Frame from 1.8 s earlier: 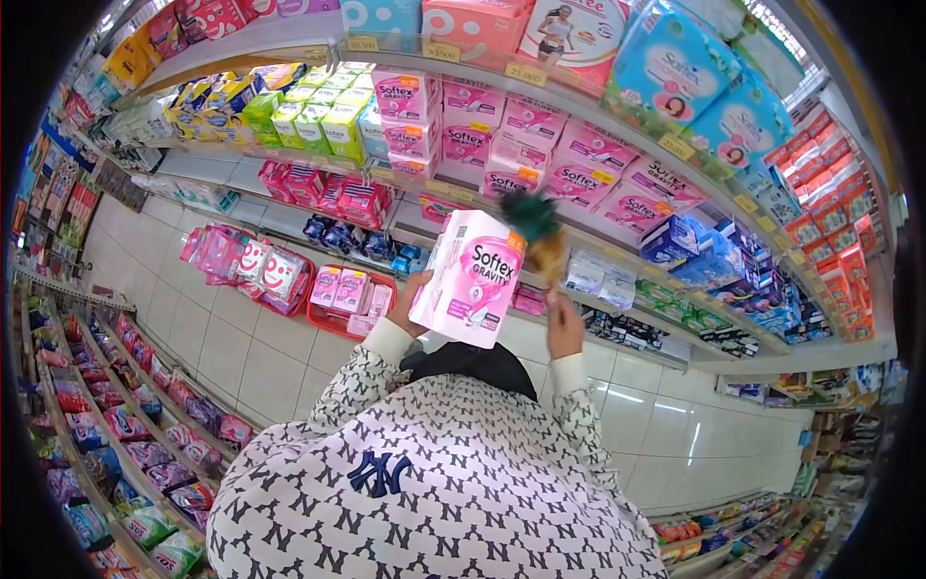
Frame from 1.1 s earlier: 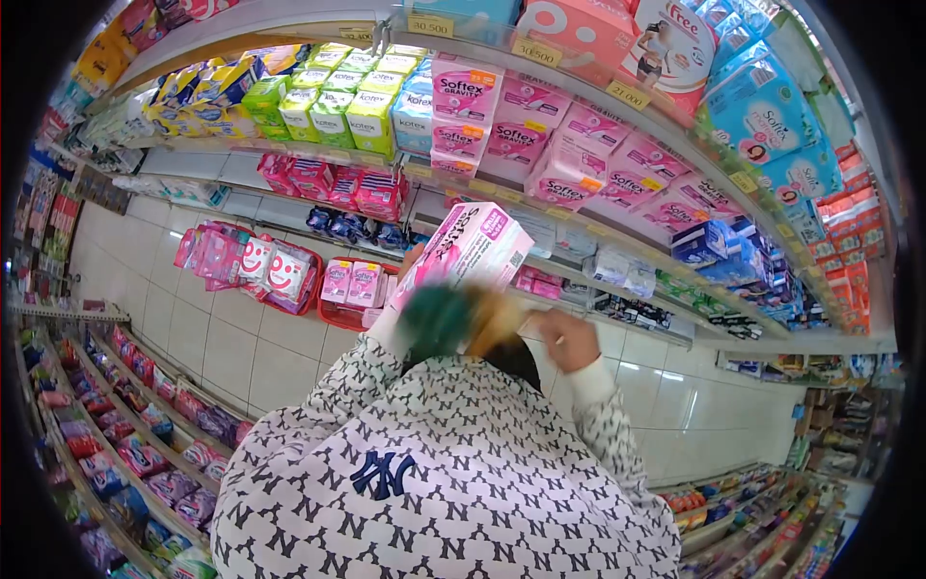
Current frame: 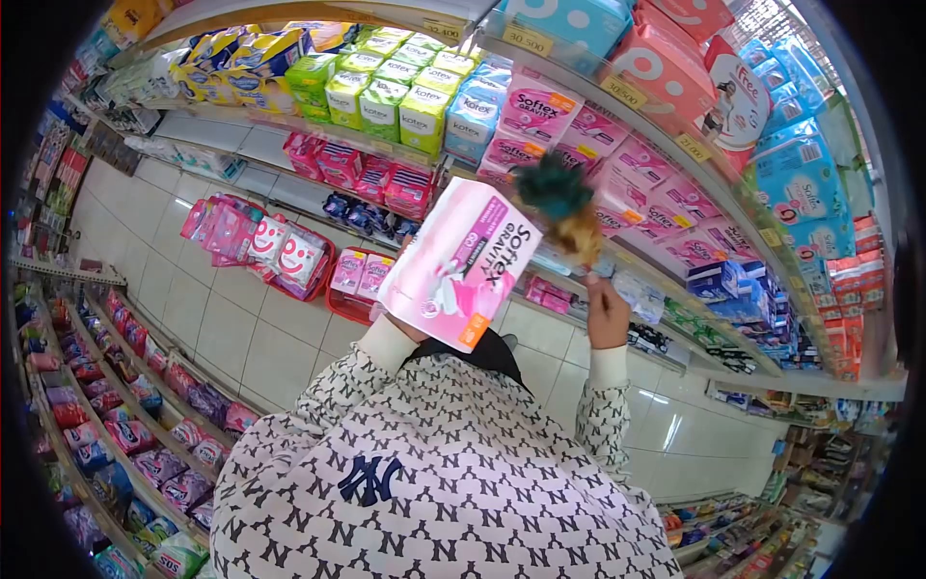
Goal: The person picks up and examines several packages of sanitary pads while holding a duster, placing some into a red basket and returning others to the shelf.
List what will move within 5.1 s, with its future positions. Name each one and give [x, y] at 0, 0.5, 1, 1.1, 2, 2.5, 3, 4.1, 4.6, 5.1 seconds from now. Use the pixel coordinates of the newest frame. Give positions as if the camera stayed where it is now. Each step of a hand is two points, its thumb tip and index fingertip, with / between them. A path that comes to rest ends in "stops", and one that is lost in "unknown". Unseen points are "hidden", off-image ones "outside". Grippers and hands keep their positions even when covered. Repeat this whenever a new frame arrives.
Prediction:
green and tan feather duster: [566, 214] [510, 278] [548, 230] [575, 230] [717, 260] [702, 226] [703, 224] [700, 223] [689, 301] [572, 367]
pink Softex Gravity pack with orange label: [460, 265] [473, 259] [479, 272] [488, 270] [651, 210] [660, 194] [658, 185] stops
left hand: [402, 242]/[454, 237] [439, 257]/[452, 236] [475, 278]/[454, 224] [495, 283]/[467, 221] [629, 213]/[616, 182] [638, 192]/[633, 155] [638, 190]/[632, 153] [629, 203]/[612, 156] [524, 261]/[523, 246] [385, 390]/[370, 389]
right hand: [584, 293]/[581, 292] [547, 327]/[548, 323] [551, 297]/[543, 290] [534, 305]/[540, 288] [667, 264]/[658, 261] [671, 229]/[660, 227] [665, 214]/[659, 211] [662, 223]/[654, 214] [651, 315]/[644, 307] [533, 445]/[539, 445]

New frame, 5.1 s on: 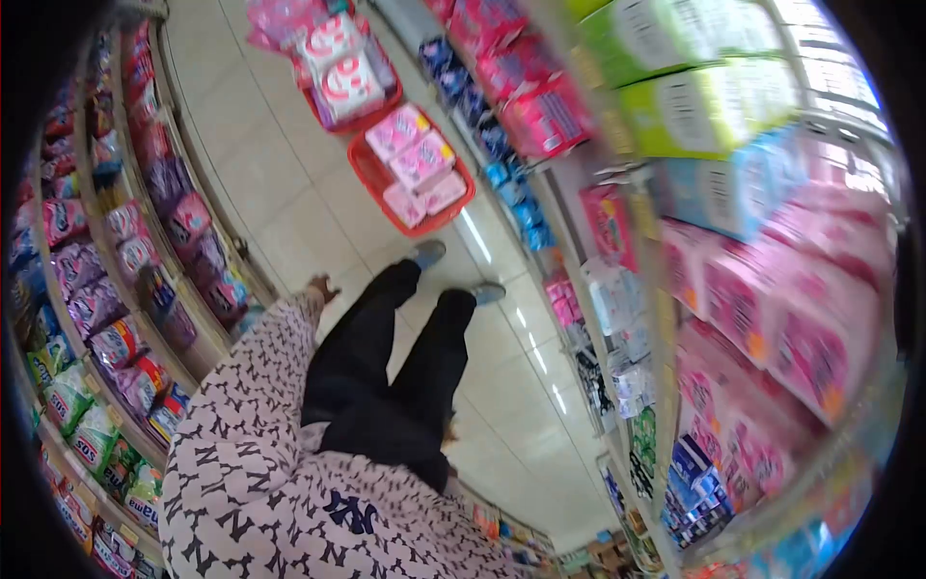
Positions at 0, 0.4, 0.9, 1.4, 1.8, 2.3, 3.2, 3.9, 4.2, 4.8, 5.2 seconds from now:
green and tan feather duster: [527, 420] [436, 374] [475, 358] [548, 459] [605, 535] [425, 559] [600, 559] [450, 563] [611, 568] [447, 561] [513, 523]
pink Softex Gravity pack with yellow label: [422, 159] [423, 161] [424, 225] [400, 482] [388, 576] [491, 535] outside [501, 545] outside [496, 550] [493, 517]
left hand: [341, 292]/[328, 277] [422, 185]/[410, 151] [425, 250]/[402, 207] [328, 421]/[393, 390] [360, 551]/[401, 523] [440, 508]/[480, 495] [480, 578]/[523, 559] [446, 526]/[487, 506] outside/[531, 552] [471, 525]/[508, 515] [487, 487]/[517, 474]
right hand: [439, 447]/[444, 449] [406, 401]/[428, 401] [422, 383]/[437, 383] [465, 481]/[447, 444] [532, 547]/[541, 532] [488, 577]/[493, 565] [552, 562]/[549, 550] [494, 575]/[499, 567] [540, 574]/[542, 557] [490, 577]/[493, 568] [517, 546]/[520, 540]

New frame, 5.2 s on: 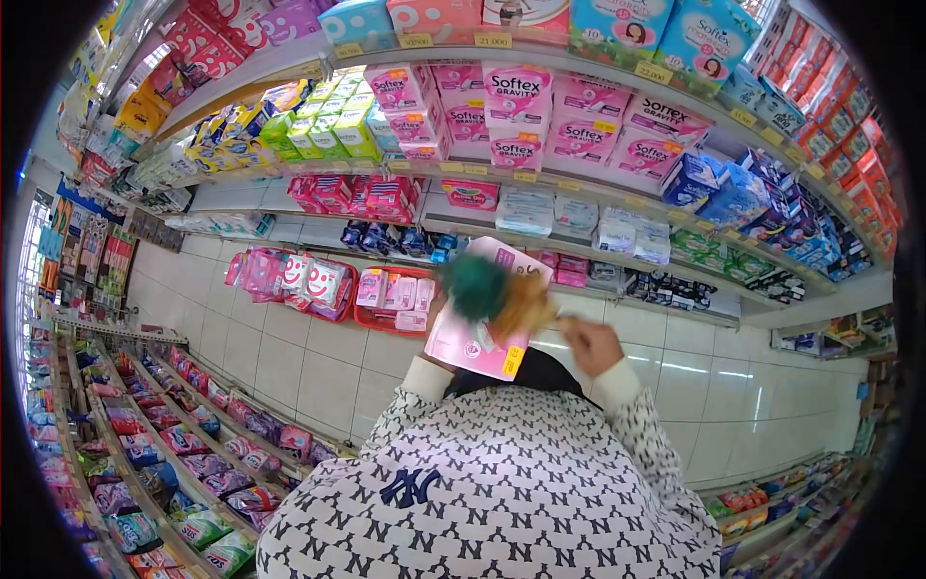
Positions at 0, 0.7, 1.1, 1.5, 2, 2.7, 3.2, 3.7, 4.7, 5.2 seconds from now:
green and tan feather duster: [502, 297] [583, 206] [502, 316] [495, 275] [570, 240] [552, 257] [594, 179] [528, 138] [546, 133] [538, 132]
pink Softex Gravity pack with yellow label: [489, 310] [510, 276] [470, 313] [467, 262] [472, 272] [468, 261] [481, 208] [466, 182] [483, 158] [475, 145]
left hand: [449, 287]/[476, 276] [451, 255]/[484, 249] [436, 297]/[473, 293] [481, 298]/[406, 242] [484, 287]/[404, 252] [444, 252]/[466, 244] [475, 239]/[416, 175] [423, 209]/[418, 159] [428, 166]/[418, 137] [428, 166]/[420, 137]
right hand: [569, 333]/[562, 324] [569, 297]/[551, 290] [583, 327]/[580, 321] [589, 312]/[583, 311] [604, 290]/[603, 289] [589, 296]/[588, 308] [554, 211]/[524, 228] [489, 176]/[483, 172] [498, 156]/[487, 159] [492, 153]/[489, 156]

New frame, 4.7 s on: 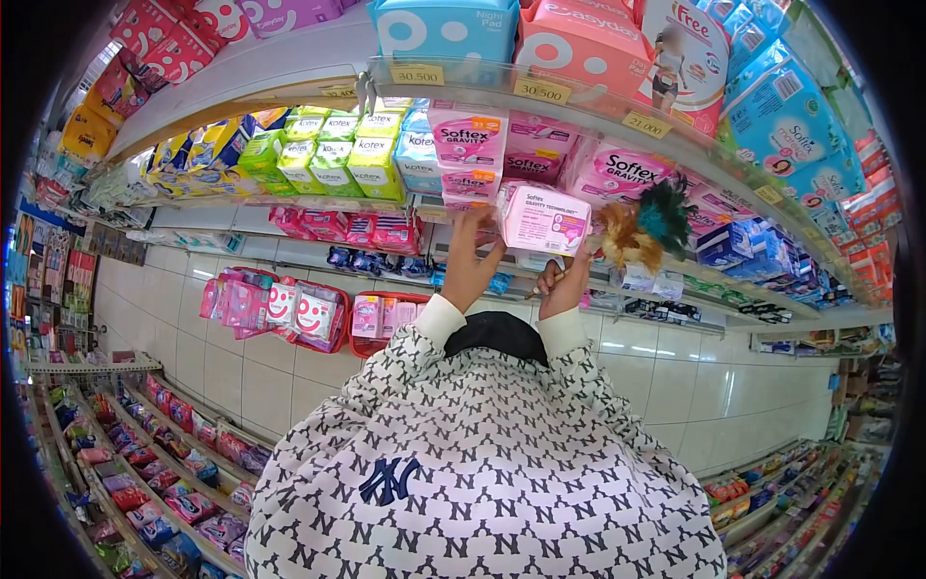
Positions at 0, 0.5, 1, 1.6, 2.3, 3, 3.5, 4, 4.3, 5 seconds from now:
green and tan feather duster: [645, 226] [635, 221] [646, 236] [657, 286] [630, 269] [601, 236] [650, 292] [605, 367] [569, 385] [463, 454]
pink Softex Gravity pack with yellow label: [544, 219] [534, 202] [536, 183] [529, 192] stops
pink Softex Gravity pack with yellow label: [366, 316] [366, 316] [366, 316] [366, 316] [366, 316] [366, 316] [366, 316] [366, 316] [366, 316] [370, 343]
left hand: [499, 244]/[489, 205] [500, 244]/[491, 206] [523, 220]/[554, 187] [449, 183]/[419, 156] [481, 152]/[455, 117] [477, 146]/[447, 112] [471, 153]/[444, 116] [432, 290]/[429, 281] [424, 416]/[423, 422] [378, 323]/[351, 308]
right hand: [589, 245]/[568, 239] [584, 241]/[566, 231] [603, 262]/[589, 248] [630, 316]/[606, 303] [597, 310]/[578, 305] [578, 282]/[566, 294] [626, 323]/[603, 326] [586, 390]/[580, 396] [580, 415]/[583, 414] [454, 473]/[476, 470]

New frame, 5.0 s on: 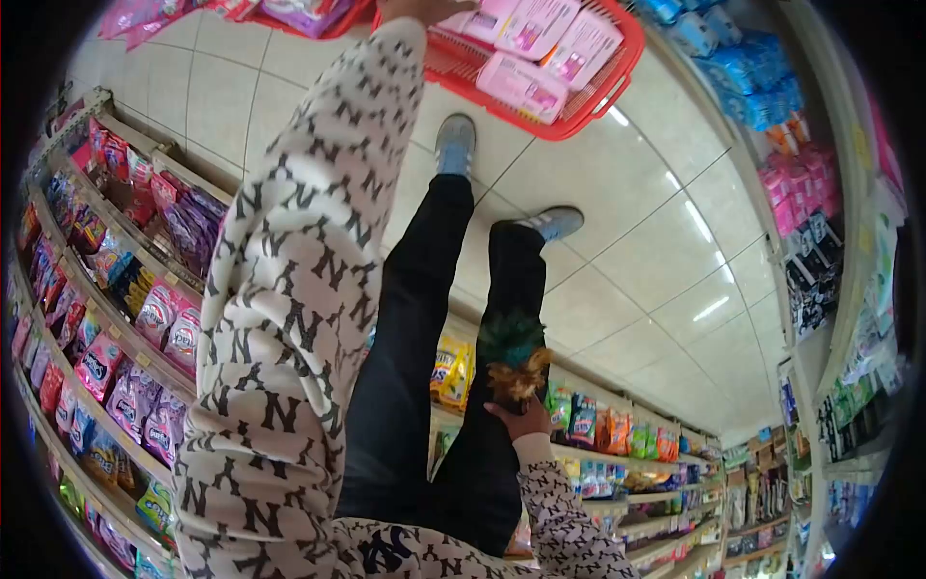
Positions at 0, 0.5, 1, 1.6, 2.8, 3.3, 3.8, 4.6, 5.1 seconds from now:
green and tan feather duster: [515, 362] [608, 380] hidden hidden hidden hidden hidden hidden hidden
pink Softex Gravity pack with yellow label: [384, 60] [304, 374] hidden hidden hidden hidden hidden hidden hidden
left hand: [467, 2]/outside [415, 414]/[278, 217] unknown
right hand: [487, 407]/[520, 397] [454, 461]/[538, 402] unknown

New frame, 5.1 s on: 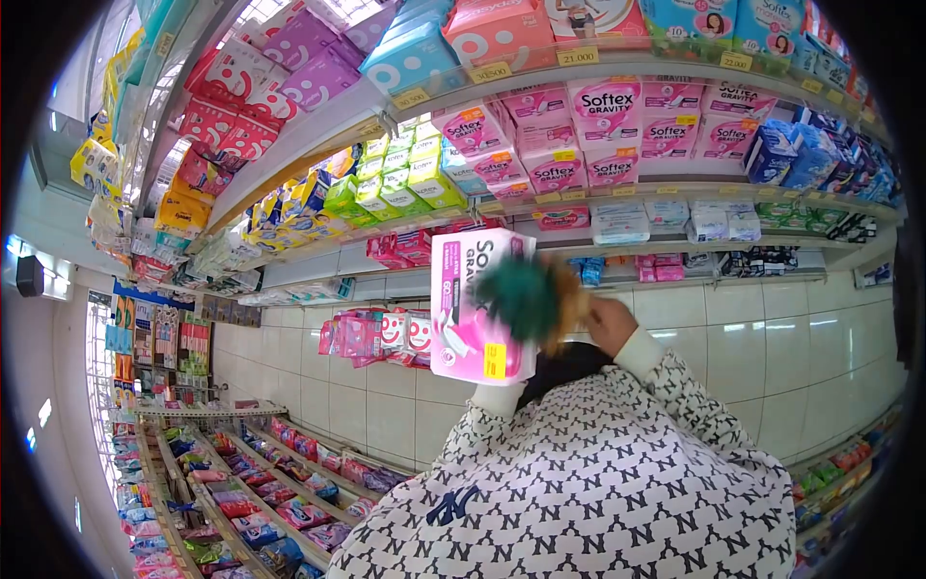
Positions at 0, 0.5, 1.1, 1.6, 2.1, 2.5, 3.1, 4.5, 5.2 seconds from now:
green and tan feather duster: [538, 300] [608, 175] [647, 149] [652, 141] [648, 136] [652, 133] [641, 131] [633, 99] [615, 84]
pink Softex Gravity pack with yellow label: [483, 305] [527, 202] [534, 161] [543, 165] [542, 155] [550, 132] [537, 115] [533, 134] [530, 129]
left hand: [506, 301]/[525, 277] [558, 226]/[465, 191] [546, 203]/[490, 164] [547, 188]/[497, 164] [546, 178]/[507, 150] [556, 167]/[502, 134] [525, 170]/[495, 124] [513, 129]/[486, 118] [517, 122]/[492, 111]
right hand: [583, 310]/[586, 307] [609, 231]/[594, 234] [595, 185]/[602, 176] [602, 167]/[590, 170] [597, 166]/[592, 167] [599, 161]/[592, 158] [583, 156]/[583, 155] [565, 148]/[571, 134] [557, 137]/[559, 142]

